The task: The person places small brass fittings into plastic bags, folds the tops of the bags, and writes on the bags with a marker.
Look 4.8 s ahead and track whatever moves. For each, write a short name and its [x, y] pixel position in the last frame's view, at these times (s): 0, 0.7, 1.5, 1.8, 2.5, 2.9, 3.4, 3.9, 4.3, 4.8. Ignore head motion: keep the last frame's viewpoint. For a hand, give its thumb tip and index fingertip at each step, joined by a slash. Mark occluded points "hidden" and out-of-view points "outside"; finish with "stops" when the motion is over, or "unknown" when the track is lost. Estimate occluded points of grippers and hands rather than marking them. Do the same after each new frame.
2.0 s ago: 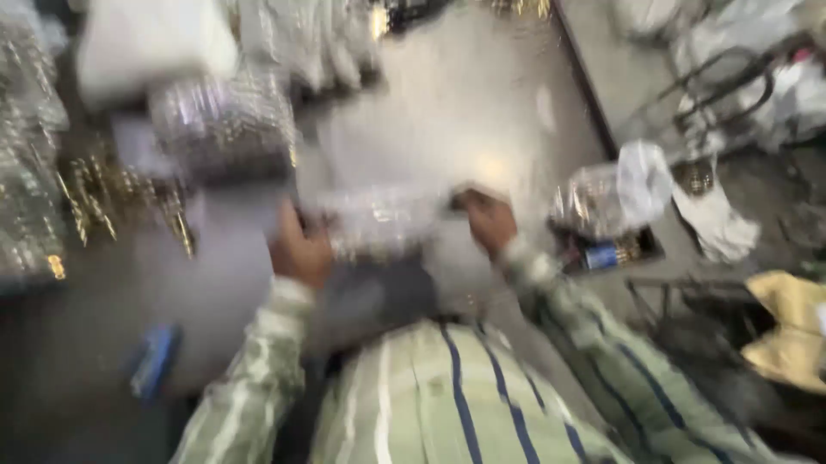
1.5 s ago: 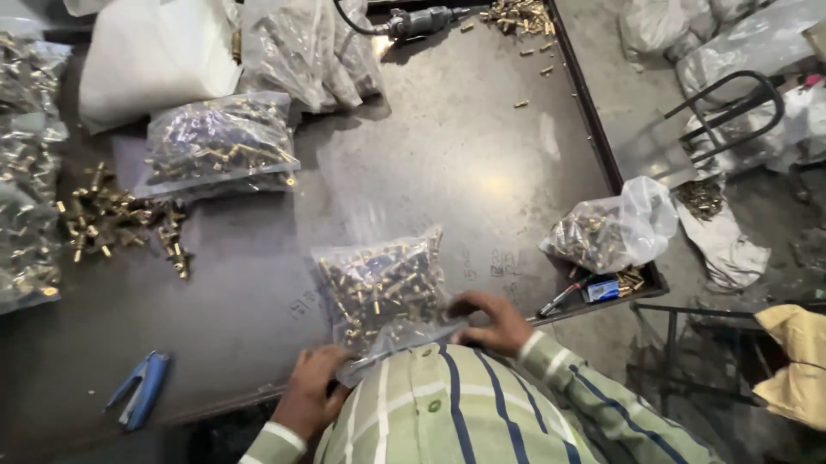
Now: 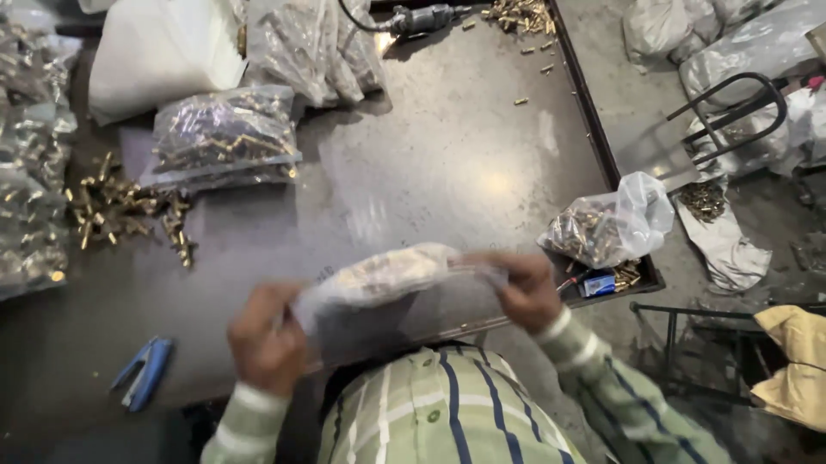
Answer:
clear plastic bag of brass fittings: [387, 281] [390, 308] [395, 322] [401, 326] [399, 314] [398, 318] [406, 315] [401, 319] [401, 316] [381, 309]
left hand: [292, 308]/[303, 288] [312, 333]/[316, 332] [315, 327]/[317, 334] [321, 387]/[330, 376] [326, 328]/[327, 328] [333, 364]/[339, 344] [345, 335]/[341, 330] [342, 356]/[341, 352] [329, 284]/[324, 295] [307, 283]/[308, 287]
right hand: [481, 271]/[461, 260] [476, 297]/[467, 299] [471, 286]/[474, 292] [481, 343]/[477, 337] [476, 303]/[476, 295] [475, 337]/[477, 317] [479, 318]/[475, 315] [476, 335]/[475, 325] [470, 273]/[473, 273] [442, 269]/[443, 264]

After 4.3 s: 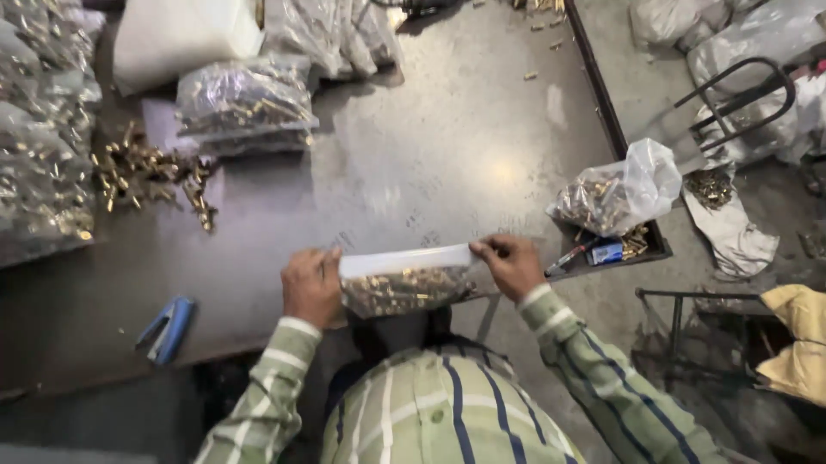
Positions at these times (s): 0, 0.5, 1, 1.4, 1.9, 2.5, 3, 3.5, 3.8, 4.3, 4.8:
clear plastic bag of brass fittings: [405, 284] [387, 275] [399, 274] [411, 274] [398, 283] [382, 287] [422, 283] [398, 287] [429, 286] [406, 288] [390, 235]
blue stapler: [168, 330] [168, 330] [168, 330] [168, 330] [168, 330] [322, 281] [376, 277] [465, 261] [406, 260] [187, 306] [187, 306]
left hand: [336, 251]/[330, 261] [315, 249]/[315, 254] [333, 267]/[328, 267] [363, 280]/[351, 272] [306, 289]/[294, 291] [343, 295]/[326, 259] [387, 287]/[367, 263] [471, 277]/[447, 253] [424, 276]/[396, 251] [363, 334]/[353, 277] [361, 244]/[339, 258]
right hand: [474, 243]/[476, 243] [446, 236]/[447, 232] [469, 245]/[470, 245] [471, 257]/[475, 256] [413, 293]/[420, 282] [407, 295]/[413, 285] [467, 281]/[467, 274] [483, 273]/[479, 270] [494, 272]/[485, 267] [453, 297]/[448, 257] [429, 244]/[446, 266]

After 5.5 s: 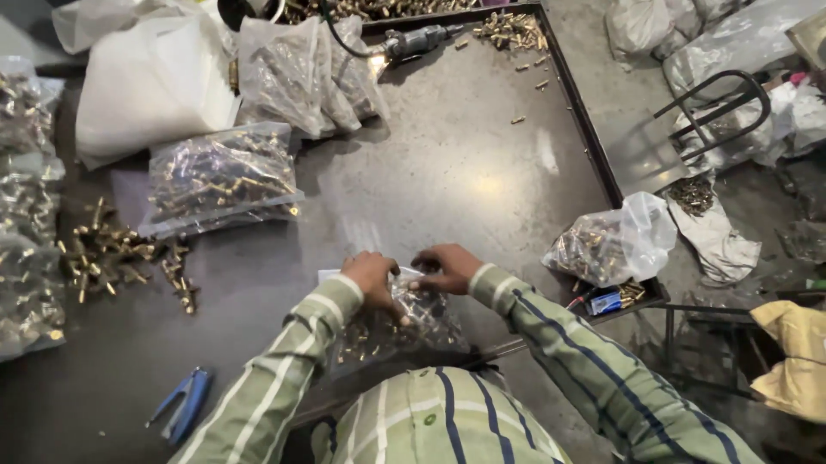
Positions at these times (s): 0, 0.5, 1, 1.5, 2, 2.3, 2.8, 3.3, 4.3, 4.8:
clear plastic bag of brass fittings: [395, 322] [415, 338] [404, 312] [391, 305] [399, 313] [399, 313] [399, 313] [399, 313] [383, 286] [386, 284]
clear plastic bag of brass fittings: [225, 175] [225, 175] [225, 175] [225, 175] [225, 175] [235, 181] [258, 309] [268, 316] [261, 313] [246, 320]
clear plastic bag of brass fittings: [237, 215] [237, 215] [237, 215] [237, 215] [237, 215] [237, 215] [237, 215] [233, 186] [291, 222] [291, 222]
blue stapler: [183, 403] [183, 403] [183, 403] [183, 403] [183, 403] [183, 403] [183, 403] [183, 403] [183, 403] [140, 397]
left hand: [404, 323]/[396, 273] [411, 350]/[395, 300] [379, 300]/[351, 269] [343, 307]/[309, 303] [183, 178]/[141, 189] [208, 185]/[188, 206] [223, 330]/[202, 311] [208, 211]/[171, 186] [252, 344]/[190, 309] [168, 406]/[149, 385]
right hand: [414, 285]/[417, 265] [448, 304]/[469, 284] [439, 308]/[456, 287] [437, 306]/[452, 302] [359, 198]/[366, 199] [261, 158]/[295, 164] [298, 285]/[306, 271] [282, 212]/[305, 216] [387, 331]/[350, 277] [438, 336]/[439, 318]

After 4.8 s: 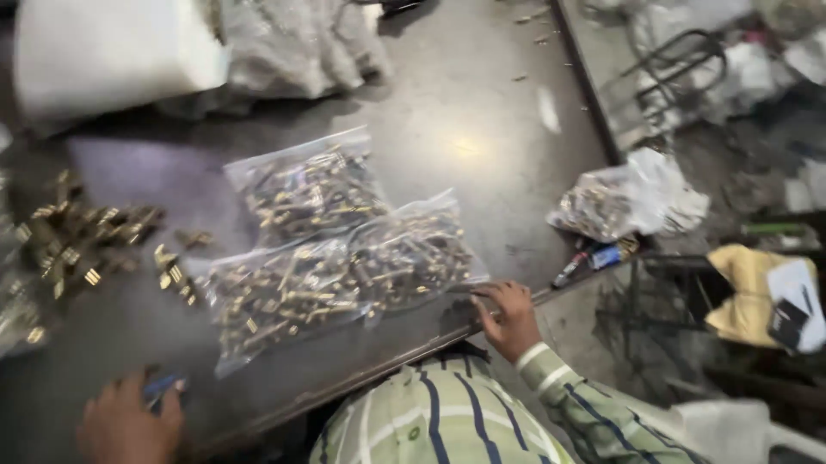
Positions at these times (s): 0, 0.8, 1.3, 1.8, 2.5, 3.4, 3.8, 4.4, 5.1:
blue stapler: [157, 391] [146, 412] stops
black and red marker: [573, 264] [556, 285] [543, 292] [424, 292] [384, 268] [401, 270] [410, 263] [406, 265] [396, 279]
left hand: [186, 396]/[160, 376] [296, 361]/[274, 347] [369, 321]/[361, 307] [448, 312]/[445, 318] [410, 259]/[404, 245] [420, 257]/[416, 242] [425, 253]/[423, 236] [424, 256]/[422, 238] [415, 266]/[413, 250]
right hand: [473, 306]/[474, 288] [566, 282]/[555, 270] [557, 294]/[543, 274] [438, 290]/[434, 278] [469, 229]/[465, 219] [462, 219]/[455, 207] stops

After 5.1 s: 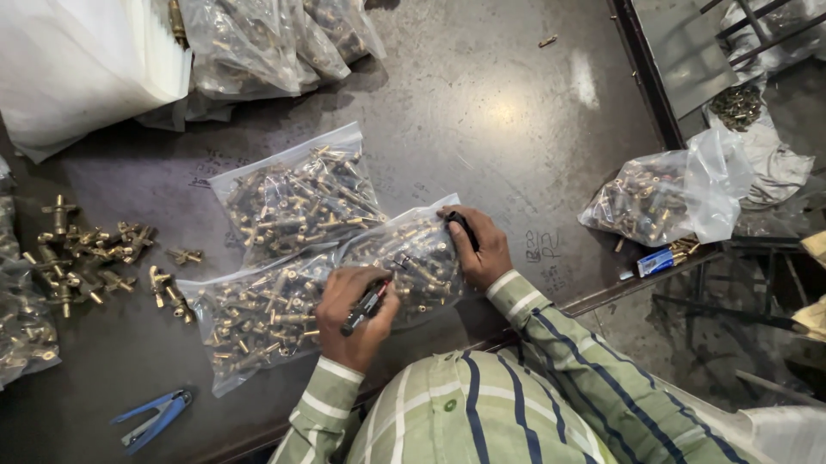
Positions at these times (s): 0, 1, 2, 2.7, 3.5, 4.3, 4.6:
black and red marker: [365, 307] [368, 309] [242, 228] [259, 217] [244, 233] [252, 234] [220, 249]
left hand: [389, 289]/[386, 273] [393, 294]/[389, 277] [270, 207]/[256, 197] [280, 201]/[272, 186] [267, 212]/[259, 201] [277, 217]/[271, 206] [258, 228]/[252, 216]
right hand: [455, 224]/[447, 212] [455, 225]/[447, 213] [326, 175]/[311, 149] [349, 159]/[337, 139] [353, 159]/[341, 140] [353, 160]/[342, 140] [361, 163]/[349, 143]

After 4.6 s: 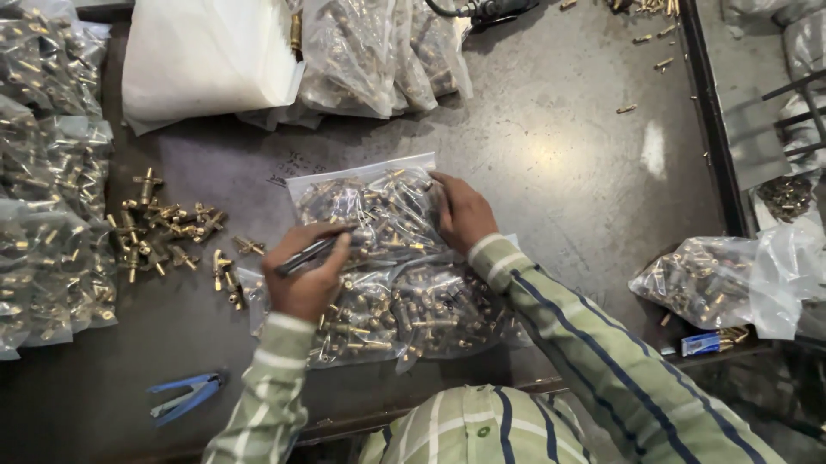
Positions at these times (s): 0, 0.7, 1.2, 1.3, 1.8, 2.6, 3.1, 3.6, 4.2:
black and red marker: [308, 254] [255, 362] [250, 351] [246, 354] [251, 353] [252, 371] [242, 370] [246, 370] [257, 398]
black marker cap: hidden hidden hidden hidden hidden hidden hidden [393, 314] [361, 376]
left hand: [346, 241]/[342, 229] [287, 335]/[280, 324] [281, 337]/[277, 323] [279, 339]/[273, 325] [280, 340]/[277, 327] [277, 354]/[270, 343] [274, 354]/[267, 342] [275, 359]/[270, 346] [293, 408]/[292, 384]
right hand: [440, 196]/[433, 174] [361, 344]/[355, 279] [360, 341]/[353, 278] [357, 342]/[352, 278] [355, 342]/[356, 280] [359, 345]/[359, 278] [359, 347]/[361, 279] [386, 331]/[371, 290] [357, 390]/[346, 365]

